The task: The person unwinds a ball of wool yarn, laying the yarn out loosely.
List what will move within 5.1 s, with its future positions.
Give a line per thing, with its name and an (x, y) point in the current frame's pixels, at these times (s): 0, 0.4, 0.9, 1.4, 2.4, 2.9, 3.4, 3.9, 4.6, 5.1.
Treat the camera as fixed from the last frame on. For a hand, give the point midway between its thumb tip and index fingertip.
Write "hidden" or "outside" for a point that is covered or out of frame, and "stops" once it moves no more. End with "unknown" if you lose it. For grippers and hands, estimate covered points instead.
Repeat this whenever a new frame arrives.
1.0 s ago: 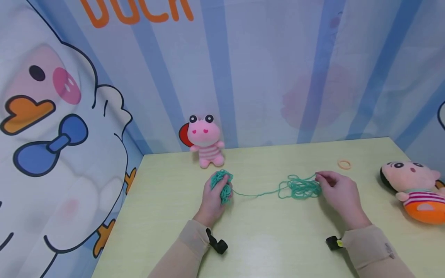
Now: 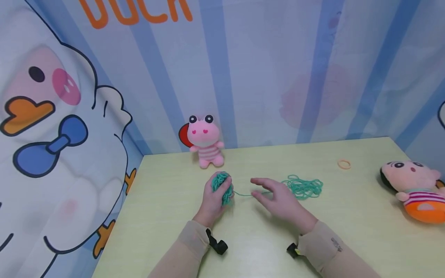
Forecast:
right hand: (249, 182) (235, 188) (246, 184) (271, 177) (312, 170) (311, 178) (287, 174) (249, 186) (251, 191) (272, 180)

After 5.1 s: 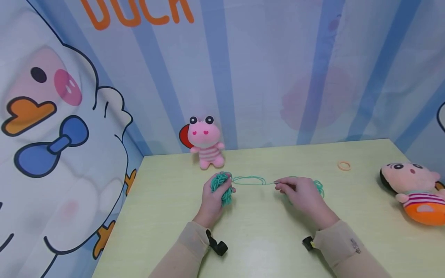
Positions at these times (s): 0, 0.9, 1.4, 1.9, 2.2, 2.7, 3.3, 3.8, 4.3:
right hand: (273, 181) (315, 174) (311, 175) (259, 181) (239, 186) (250, 184) (289, 173) (309, 173) (310, 181)

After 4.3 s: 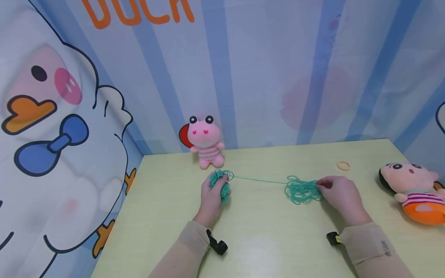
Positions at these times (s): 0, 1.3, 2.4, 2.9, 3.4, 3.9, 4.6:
right hand: (309, 181) (250, 177) (308, 169) (318, 174) (287, 171) (241, 182) (248, 179)

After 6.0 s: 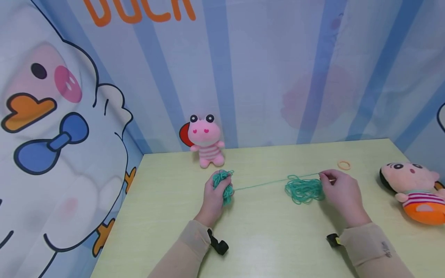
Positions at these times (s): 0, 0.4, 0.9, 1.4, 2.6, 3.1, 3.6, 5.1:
loose green yarn: (305, 189) (304, 190) (306, 188) (306, 188) (298, 192) (302, 190) (305, 190) (296, 186)
right hand: (311, 171) (314, 181) (273, 175) (236, 186) (280, 171) (301, 169) (318, 171) (291, 182)

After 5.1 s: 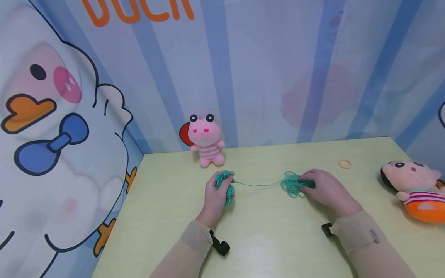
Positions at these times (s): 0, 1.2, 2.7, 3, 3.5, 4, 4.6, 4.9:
loose green yarn: (297, 185) (294, 174) (294, 175) (295, 175) (294, 175) (295, 176) stops
right hand: (292, 181) (238, 175) (302, 162) (309, 173) (294, 168) (238, 177) (243, 178) (256, 173)

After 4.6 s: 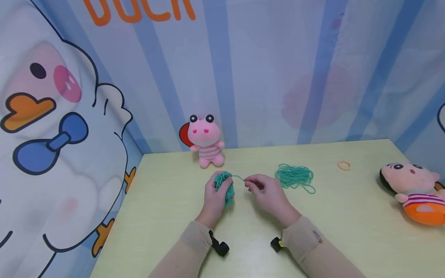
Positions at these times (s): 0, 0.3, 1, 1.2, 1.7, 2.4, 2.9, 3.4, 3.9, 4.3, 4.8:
right hand: (243, 179) (255, 174) (294, 170) (305, 171) (305, 181) (263, 174) (240, 175) (248, 174) (267, 172) (285, 171) (302, 175)

